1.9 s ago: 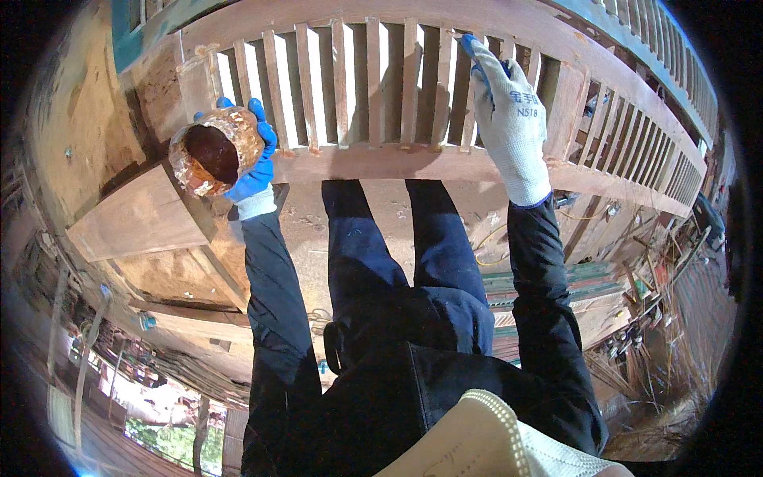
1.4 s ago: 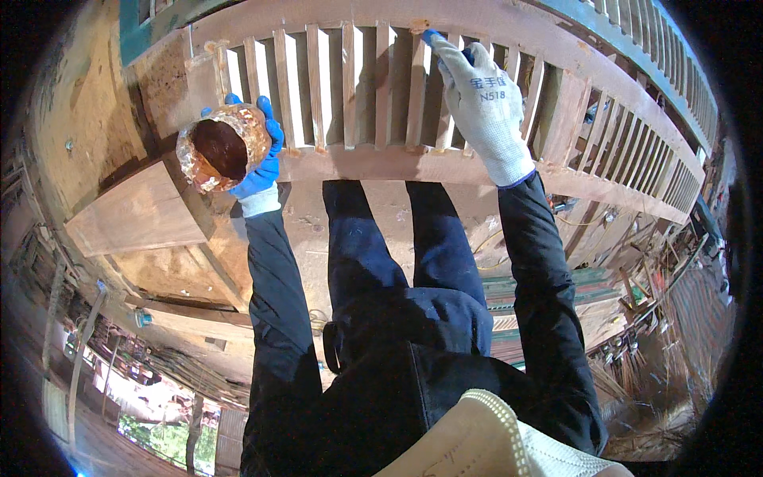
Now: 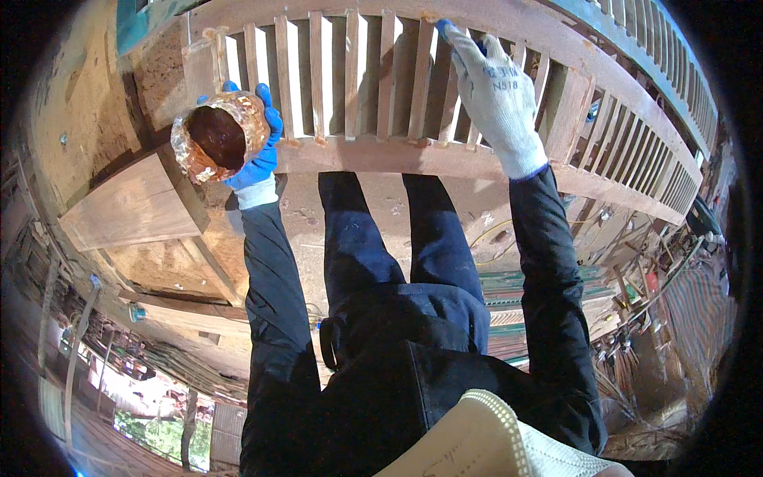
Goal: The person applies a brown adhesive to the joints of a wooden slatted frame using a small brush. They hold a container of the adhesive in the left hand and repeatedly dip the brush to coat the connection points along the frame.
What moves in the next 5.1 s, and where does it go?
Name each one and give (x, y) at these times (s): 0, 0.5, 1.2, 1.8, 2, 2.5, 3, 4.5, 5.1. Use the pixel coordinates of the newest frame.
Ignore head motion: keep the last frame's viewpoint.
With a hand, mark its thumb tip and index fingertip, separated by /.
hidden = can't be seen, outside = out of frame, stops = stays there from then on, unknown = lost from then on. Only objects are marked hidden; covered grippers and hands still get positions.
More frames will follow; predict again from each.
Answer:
right hand: (462, 55)/(450, 26) (449, 53)/(435, 26) (423, 51)/(406, 23) (419, 46)/(405, 14) (426, 52)/(410, 24) (425, 46)/(409, 20) (435, 56)/(411, 16) (412, 171)/(390, 147) (425, 179)/(405, 159)

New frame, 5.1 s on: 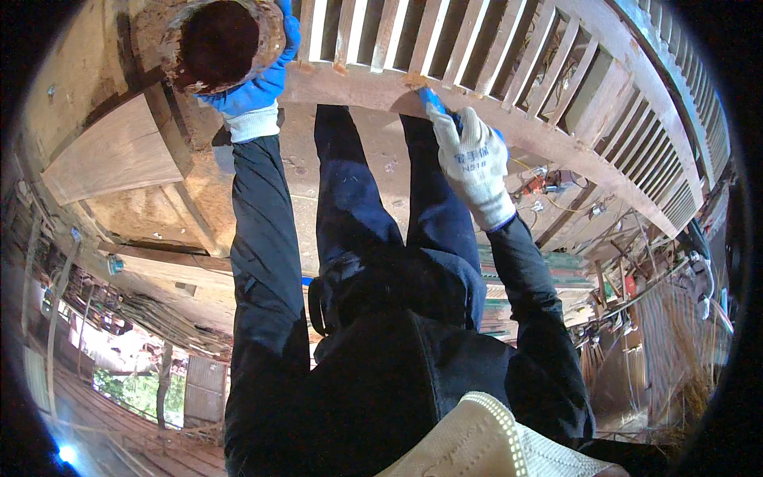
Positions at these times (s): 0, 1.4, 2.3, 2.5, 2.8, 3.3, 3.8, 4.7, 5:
round cup crusted with brown adhesive: (223, 45) (223, 46) (231, 48) (234, 49) (242, 48) (244, 50) (240, 53) stops
small flat metal applicator blade: hidden hidden (392, 72) (391, 72) (387, 70) (385, 92) hidden hidden hidden
left hand: (189, 61)/(231, 5) (192, 61)/(227, 14) (196, 46)/outside (197, 47)/outside (203, 45)/outside (205, 49)/(235, 6) (201, 49)/(232, 2) stops
right hand: (448, 132)/(431, 106) (453, 127)/(434, 92) (436, 105)/(421, 76) (427, 94)/(437, 81) (425, 99)/(408, 77) (424, 118)/(400, 94) (420, 110)/(394, 81) (410, 104)/(390, 73) (419, 111)/(396, 82)

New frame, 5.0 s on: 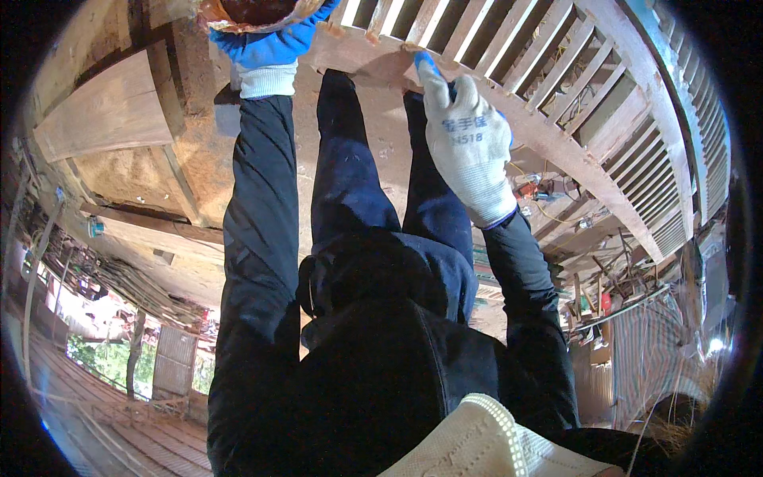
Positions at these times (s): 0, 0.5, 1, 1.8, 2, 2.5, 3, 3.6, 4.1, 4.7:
round cup crusted with brown adhesive: (259, 10) (258, 8) (259, 11) (242, 36) (245, 29) (241, 29) (247, 27) stops
small flat metal applicator blade: hidden (417, 83) (430, 67) hidden hidden hidden outside outside hidden hidden
left hand: outside outside outside (209, 12)/outside (211, 5)/outside (212, 4)/outside (207, 6)/outside (196, 15)/outside (190, 21)/outside (203, 11)/outside
right hand: (441, 98)/(424, 65) (439, 120)/(431, 80) (451, 98)/(426, 70) outside outside outside outside outside outside outside

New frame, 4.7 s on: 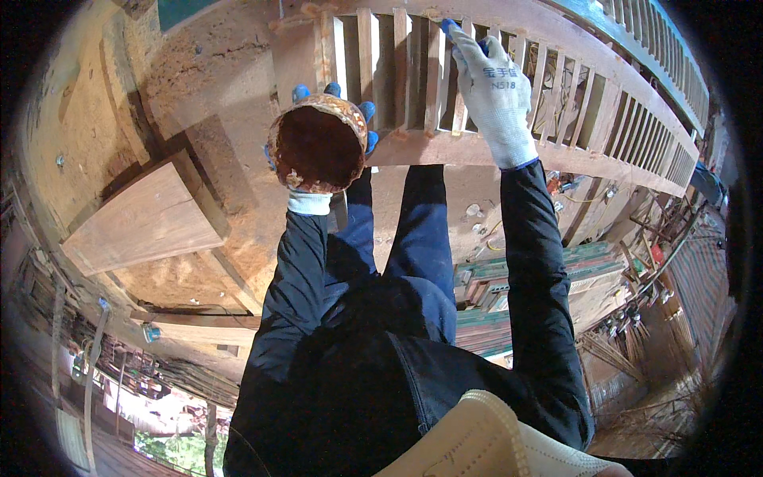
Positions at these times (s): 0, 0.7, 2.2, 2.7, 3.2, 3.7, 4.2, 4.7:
round cup crusted with brown adhesive: (317, 143) (316, 145) (317, 142) (318, 143) (318, 141) (334, 134) (362, 207) (365, 236)
small flat metal applicator blade: hidden (450, 16) hidden hidden (470, 81) (451, 141) hidden hidden
left hand: (264, 131)/(296, 88) (267, 129)/(296, 90) (282, 130)/(305, 112) (281, 134)/(303, 105) (285, 130)/(305, 103) (276, 135)/(306, 104) (305, 225)/(327, 134) (315, 256)/(336, 162)
right hand: (462, 53)/(455, 25) (463, 45)/(460, 22) (454, 61)/(446, 32) (465, 60)/(458, 26) (494, 104)/(469, 83) (473, 161)/(455, 144) (421, 282)/(425, 265) (401, 302)/(398, 282)

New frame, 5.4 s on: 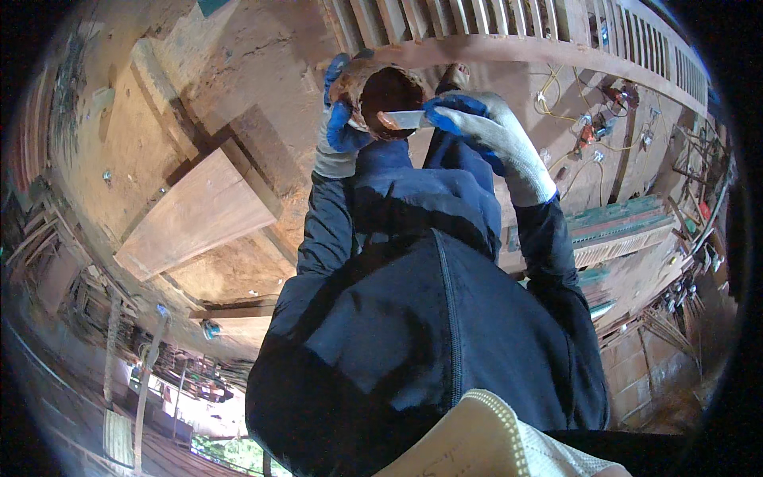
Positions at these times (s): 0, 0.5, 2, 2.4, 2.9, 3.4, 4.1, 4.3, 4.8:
round cup crusted with brown adhesive: (380, 98) (343, 106) (389, 139) (376, 126) (377, 130) (313, 87) (308, 50) stops
small flat metal applicator blade: (407, 119) (433, 120) (429, 141) (424, 161) (424, 138) (418, 27) hidden hidden hidden
left hand: (336, 102)/(344, 61) (303, 102)/(318, 77) (341, 120)/(368, 101) (325, 135)/(352, 92) (330, 128)/(359, 95) (292, 82)/(299, 57) (287, 51)/(300, 25) (288, 52)/(298, 26) (283, 51)/(299, 32)
right hand: (436, 112)/(426, 109) (447, 119)/(435, 121) (447, 141)/(439, 137) (442, 152)/(438, 153) (437, 130)/(425, 131) (435, 37)/(417, 32) outside outside outside

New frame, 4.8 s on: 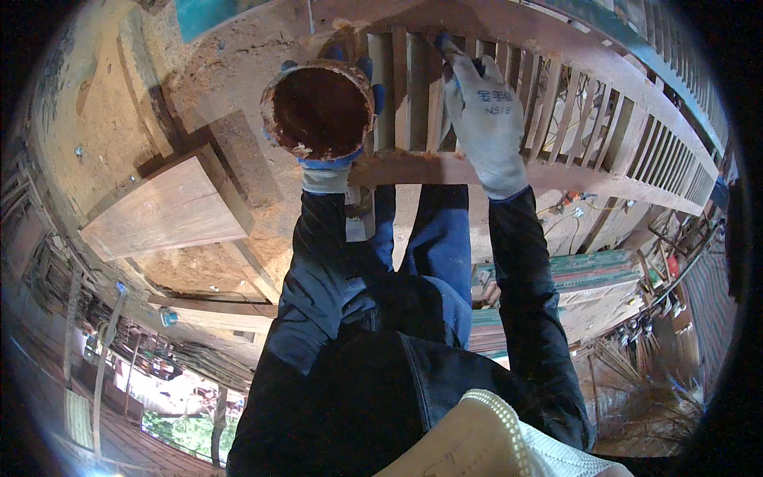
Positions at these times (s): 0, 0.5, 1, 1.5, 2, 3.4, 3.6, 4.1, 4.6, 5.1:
round cup crusted with brown adhesive: (317, 111) (318, 106) (318, 102) (323, 99) (325, 98) (333, 235) (346, 229) stops
right hand: (452, 79)/(453, 51) (453, 71)/(459, 45) (449, 79)/(449, 44) (420, 84)/(415, 37) (423, 89)/(429, 49) (402, 71)/(401, 34) (365, 47)/(351, 16) (381, 49)/(376, 18) (365, 42)/(354, 15) (372, 35)/(363, 6)

